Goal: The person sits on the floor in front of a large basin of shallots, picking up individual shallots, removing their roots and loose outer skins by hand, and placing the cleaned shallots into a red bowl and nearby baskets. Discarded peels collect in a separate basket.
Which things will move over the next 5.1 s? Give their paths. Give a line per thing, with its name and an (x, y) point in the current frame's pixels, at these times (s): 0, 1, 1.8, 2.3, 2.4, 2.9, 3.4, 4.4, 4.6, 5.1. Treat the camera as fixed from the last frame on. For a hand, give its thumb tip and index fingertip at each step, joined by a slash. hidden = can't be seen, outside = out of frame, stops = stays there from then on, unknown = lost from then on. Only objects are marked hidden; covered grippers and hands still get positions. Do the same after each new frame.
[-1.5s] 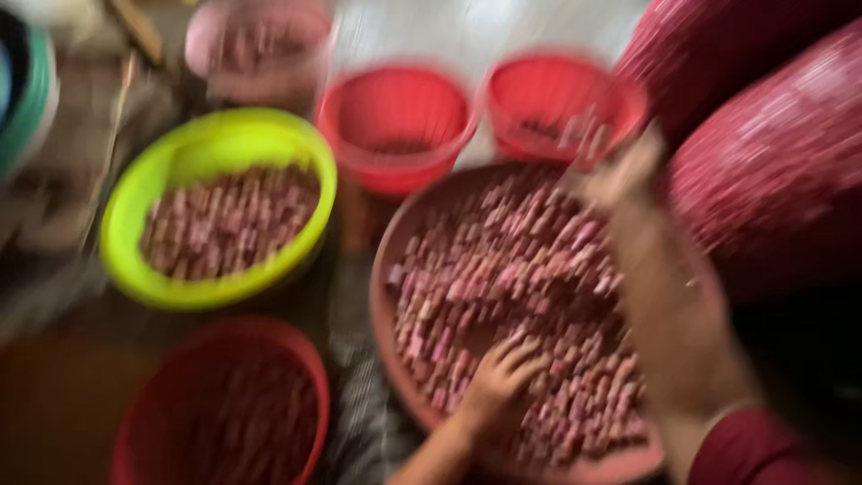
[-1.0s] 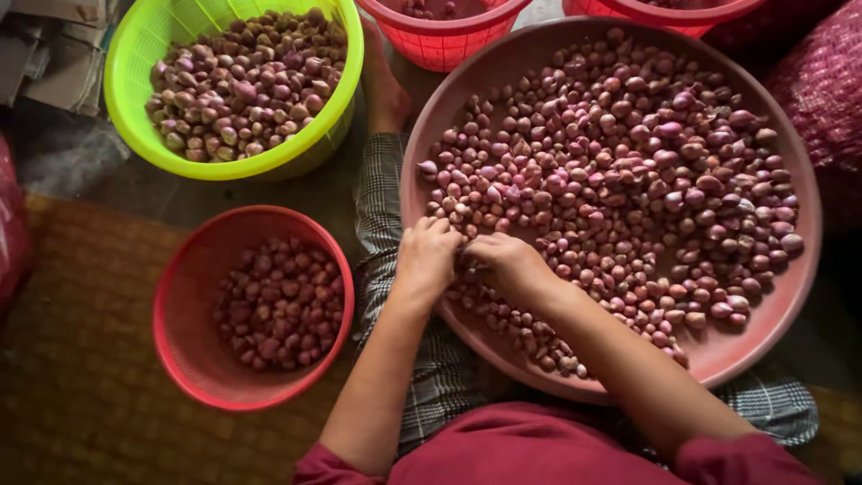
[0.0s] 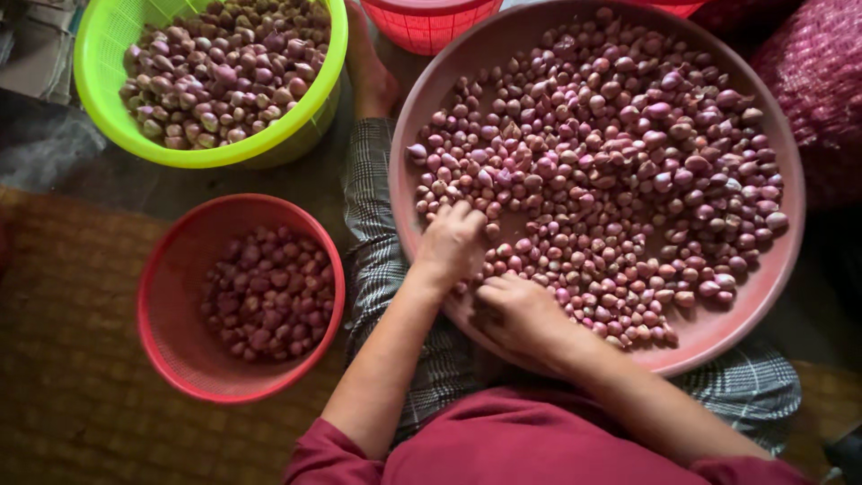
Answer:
handful of small shallots: hidden hidden hidden hidden hidden hidden (564, 281) (568, 241) (655, 40) hidden
left hand: (475, 236)/(484, 223) (482, 253)/(480, 248) (465, 281)/(458, 263) (465, 297)/(459, 282) (462, 295)/(459, 285) (475, 302)/(477, 275) (488, 302)/(500, 289) (512, 242)/(514, 232) (517, 245)/(518, 234) (518, 255)/(515, 248)
right hand: (478, 317)/(479, 304) (501, 313)/(498, 293) (567, 242)/(550, 247) (530, 297)/(529, 290) (511, 317)/(511, 307) (504, 320)/(500, 311) (554, 265)/(539, 262) (598, 206)/(559, 204) (742, 11)/(681, 11) (606, 253)/(602, 236)

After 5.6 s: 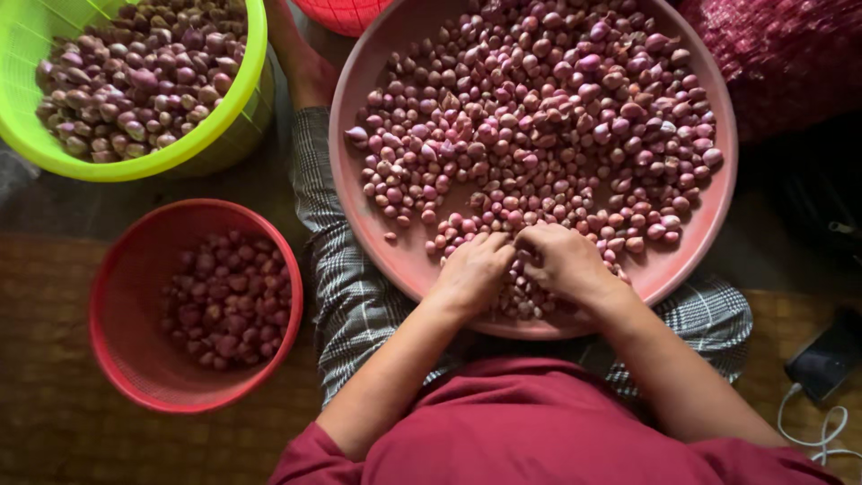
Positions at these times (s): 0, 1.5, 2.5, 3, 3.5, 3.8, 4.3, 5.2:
left hand: (498, 267)/(507, 257) (491, 221)/(487, 222) (473, 244)/(472, 231) (437, 213)/(435, 207) (457, 207)/(455, 200) (426, 195)/(462, 206) (422, 203)/(425, 209) (502, 225)/(494, 222)
right hand: (529, 260)/(523, 244) (505, 223)/(497, 228) (526, 230)/(524, 211) (511, 248)/(509, 234) (492, 203)/(492, 200) (504, 186)/(490, 164) (467, 259)/(457, 245) (569, 177)/(566, 163)

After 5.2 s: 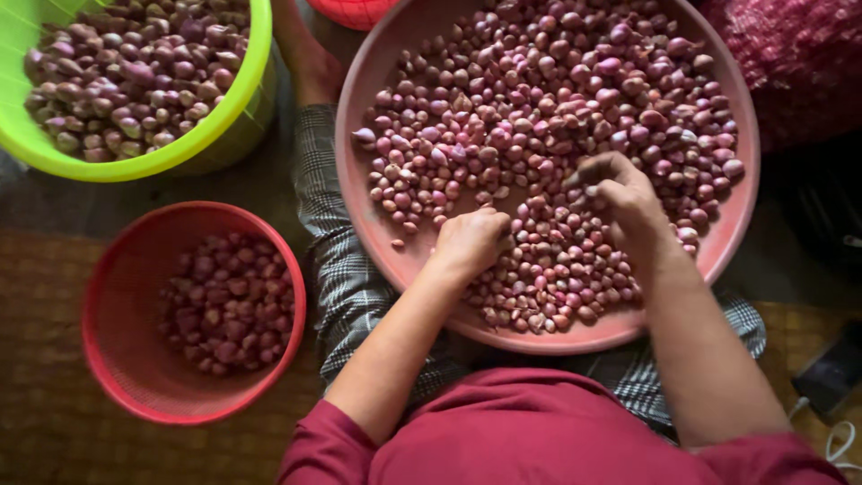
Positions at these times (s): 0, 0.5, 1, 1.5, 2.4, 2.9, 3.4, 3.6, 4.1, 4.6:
handful of small shallots: hidden (478, 249) (482, 247) (486, 244) hidden hidden (554, 236) (541, 226) (507, 201) outside
left hand: (512, 233)/(503, 229) (486, 216)/(491, 220) (537, 245)/(541, 243) (499, 211)/(508, 213) (558, 224)/(550, 225) (534, 219)/(537, 215) (563, 211)/(561, 204) (566, 203)/(560, 199) (523, 189)/(516, 167) (465, 166)/(451, 138)
right hand: (584, 187)/(581, 171) (564, 264)/(567, 248) (566, 261)/(580, 248) (617, 229)/(602, 226) (614, 207)/(603, 197) (558, 230)/(574, 230) (548, 208)/(533, 213) (536, 197)/(519, 200) (514, 157)/(493, 155) outside

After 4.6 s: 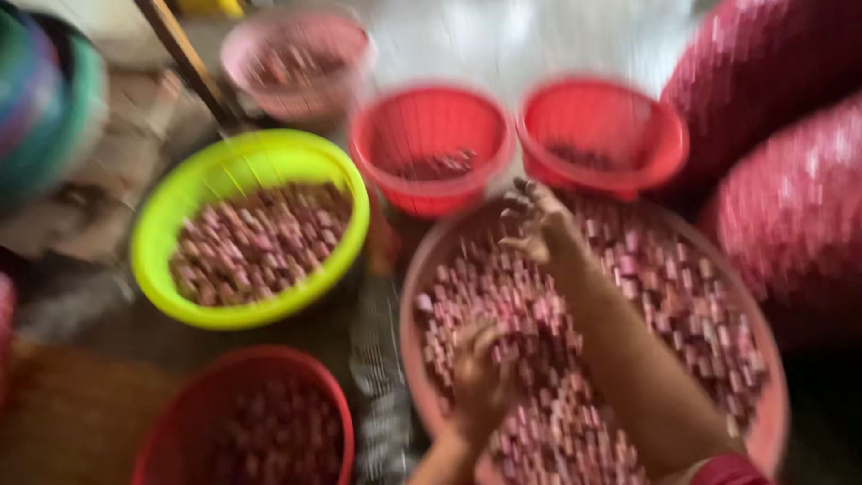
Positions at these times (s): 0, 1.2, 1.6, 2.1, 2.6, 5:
left hand: (512, 350)/(502, 325) (584, 414)/(606, 416) (594, 448)/(592, 435) (598, 454)/(605, 445) (597, 470)/(604, 462) (505, 355)/(546, 364)
right hand: (532, 177)/(512, 173) (622, 448)/(615, 423) (622, 439)/(608, 420) (625, 432)/(612, 410) (629, 420)/(629, 400) outside

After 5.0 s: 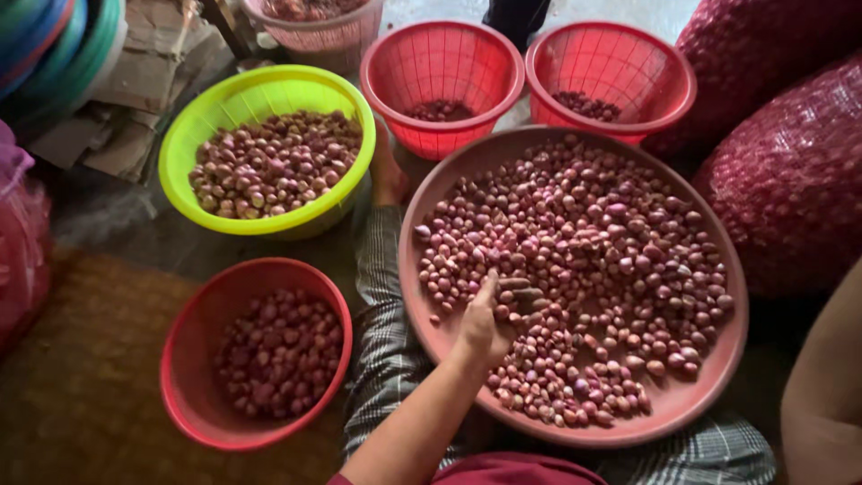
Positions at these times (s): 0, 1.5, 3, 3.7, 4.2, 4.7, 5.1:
black zippered waist bag: (857, 364) (857, 364) (838, 371) (613, 356) (602, 346) (602, 348) (614, 348)
left hand: (489, 270)/(526, 280) (512, 308)/(526, 322) (625, 391)/(627, 373) (586, 357)/(558, 334) (560, 337)/(560, 329) (571, 345)/(567, 333) (583, 355)/(582, 339)
right hand: (807, 46)/(837, 13) (688, 327)/(683, 317) outside (587, 437)/(592, 385) (599, 411)/(598, 390) (608, 412)/(610, 399) (639, 289)/(656, 271)

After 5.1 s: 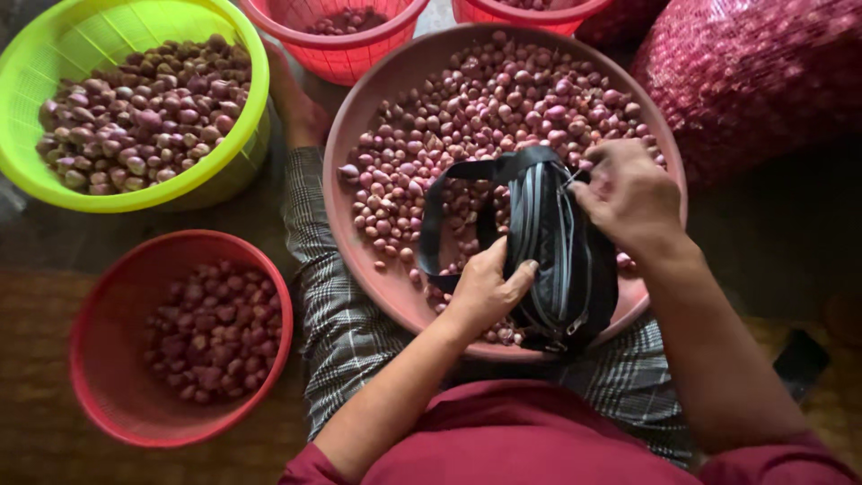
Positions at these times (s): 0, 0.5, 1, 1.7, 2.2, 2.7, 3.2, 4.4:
black zippered waist bag: (560, 251) (569, 251) (569, 248) (567, 249) (566, 248) (642, 204) (841, 267) (734, 239)
left hand: (532, 263)/(529, 247) (549, 276)/(540, 266) (555, 278)/(547, 257) (555, 261)/(542, 255) (534, 237)/(533, 246) (570, 254)/(572, 250) (504, 244)/(500, 243) (508, 282)/(507, 277)
right hand: (581, 185)/(596, 163) (584, 254)/(584, 227) (589, 278)/(592, 273) (591, 208)/(584, 193) (587, 327)/(577, 296) (703, 283)/(731, 244) (815, 276)/(828, 255) (559, 320)/(559, 301)

